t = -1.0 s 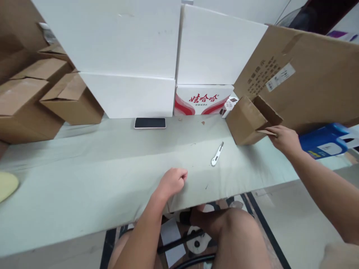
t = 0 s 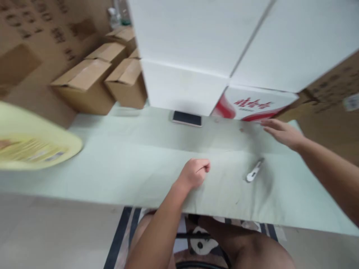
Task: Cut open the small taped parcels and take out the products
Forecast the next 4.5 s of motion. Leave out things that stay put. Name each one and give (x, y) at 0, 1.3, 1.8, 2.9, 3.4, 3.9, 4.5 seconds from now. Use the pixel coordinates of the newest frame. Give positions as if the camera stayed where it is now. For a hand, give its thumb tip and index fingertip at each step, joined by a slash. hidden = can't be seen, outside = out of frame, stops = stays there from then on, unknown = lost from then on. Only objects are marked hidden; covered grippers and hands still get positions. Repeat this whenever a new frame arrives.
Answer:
small taped brown parcel: (127, 83) (140, 128) (209, 169) (232, 183) (230, 183) (233, 182) (234, 183)
white utility knife: (255, 170) (255, 170) (255, 166) (298, 213) (280, 204) (335, 214) (251, 158)
left hand: (203, 173)/(204, 176) (117, 158)/(115, 155) (182, 161)/(184, 152) (206, 185)/(205, 168) (206, 184)/(204, 168) (206, 181)/(198, 160) (206, 178)/(202, 175)
right hand: (262, 128)/(258, 124) (164, 146)/(161, 131) (243, 170)/(245, 167) (275, 208)/(272, 205) (255, 193)/(261, 199) (337, 204)/(318, 204) (278, 181)/(258, 177)

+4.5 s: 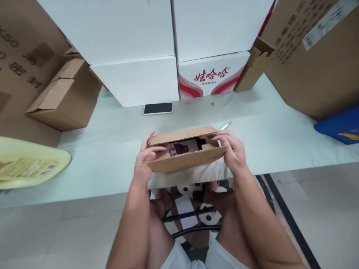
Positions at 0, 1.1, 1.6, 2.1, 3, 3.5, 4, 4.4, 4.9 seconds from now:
small taped brown parcel: (186, 150) (186, 158) (184, 156) (183, 152) (198, 137) (131, 136) (107, 135) stops
pink cartoon product box: (184, 148) (184, 148) (184, 146) (184, 144) (189, 136) (251, 121) (194, 141) (194, 132) (191, 132)
left hand: (156, 151)/(162, 152) (137, 160)/(138, 161) (140, 155)/(139, 159) (141, 159)/(142, 160) (138, 151)/(133, 148) (94, 159)/(83, 165) (111, 160)/(105, 163) (186, 158)/(182, 141) (185, 142)/(179, 132)
right hand: (222, 138)/(212, 141) (187, 163)/(188, 166) unknown

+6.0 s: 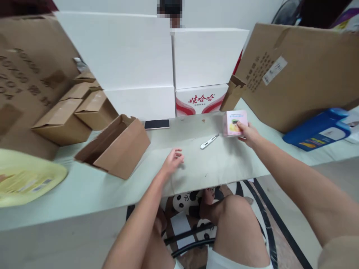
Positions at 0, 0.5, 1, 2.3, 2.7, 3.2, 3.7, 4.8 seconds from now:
small taped brown parcel: (116, 146) (116, 146) (116, 146) (237, 119) (248, 115) (236, 99) stops
small taped brown parcel: (96, 110) (96, 110) (96, 110) (96, 110) (96, 110) (96, 110) (96, 110) (89, 124)
pink cartoon product box: (235, 123) (236, 111) (227, 105) hidden (225, 101) hidden hidden hidden
left hand: (184, 155)/(182, 151) (187, 159)/(181, 164) (185, 158)/(179, 163) (176, 161)/(172, 170) (183, 155)/(177, 163) (180, 147)/(175, 154) (174, 150)/(168, 158) (125, 155)/(124, 166)
right hand: (234, 124)/(238, 124) (239, 109)/(241, 110) (225, 107)/(229, 106) (263, 139)/(266, 135) (263, 125)/(268, 121) (247, 98)/(239, 102) (193, 122)/(193, 126) (110, 133)/(103, 122)

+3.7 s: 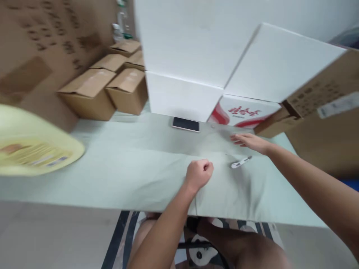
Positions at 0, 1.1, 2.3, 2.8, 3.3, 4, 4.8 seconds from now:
small taped brown parcel: (128, 90) (130, 104) (222, 167) (234, 177) (239, 181) (241, 179) (245, 184)
white utility knife: (241, 162) hidden (243, 165) (316, 210) (267, 207) (291, 205) (244, 163)
left hand: (209, 164)/(202, 172) (157, 155)/(154, 168) (205, 172)/(193, 152) (210, 177)/(202, 162) (215, 179)/(205, 166) (211, 179)/(200, 159) unknown
right hand: (232, 135)/(227, 138) (140, 120)/(135, 106) (238, 166)/(239, 163) (314, 206)/(297, 197) (243, 194)/(238, 193) (269, 187)/(261, 186) (255, 170)/(248, 167)

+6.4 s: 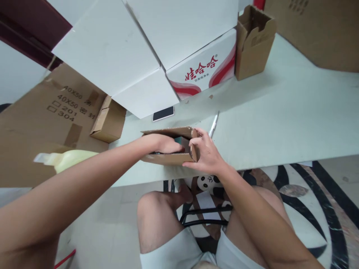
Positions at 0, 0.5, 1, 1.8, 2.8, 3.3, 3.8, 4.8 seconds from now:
small taped brown parcel: (171, 147) (172, 145) (171, 143) (124, 135) stops
teal and white product box: (181, 144) (159, 142) (125, 123) (153, 166) (167, 130) (166, 124) (150, 90) (254, 80)
left hand: (182, 137)/(169, 140) (160, 143)/(150, 145) (86, 124)/(96, 125) (123, 175)/(140, 138) (166, 139)/(168, 129) (163, 136)/(166, 123) (151, 110)/(149, 97) (196, 154)/(184, 157)
right hand: (181, 165)/(188, 145) (178, 165)/(186, 145) (173, 161)/(181, 131) (181, 146)/(170, 152) (180, 145)/(186, 130) (169, 141)/(179, 121) (158, 110)/(165, 84) (269, 79)/(273, 79)

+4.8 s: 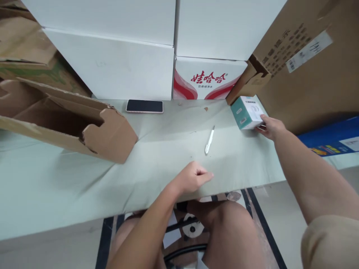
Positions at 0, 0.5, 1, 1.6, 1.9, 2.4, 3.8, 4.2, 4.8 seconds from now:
small taped brown parcel: (70, 122) (70, 122) (70, 122) (85, 128) (221, 113) (262, 113) (220, 82) stops
teal and white product box: (248, 112) (239, 99) (231, 95) (231, 95) (231, 95) (231, 95) hidden hidden hidden
left hand: (213, 176)/(194, 178) (201, 168)/(189, 166) (191, 175)/(176, 179) (177, 185)/(179, 187) (180, 187)/(180, 192) (187, 180)/(184, 190) (170, 160)/(156, 166) (138, 163)/(120, 168) (121, 160)/(103, 170)
right hand: (257, 116)/(261, 117) (252, 100)/(247, 106) (196, 110)/(197, 104) (114, 152)/(130, 146) (242, 148)/(258, 149) (270, 129)/(283, 129) (134, 112)/(121, 102) (18, 87)/(11, 73) (19, 65)/(24, 70)

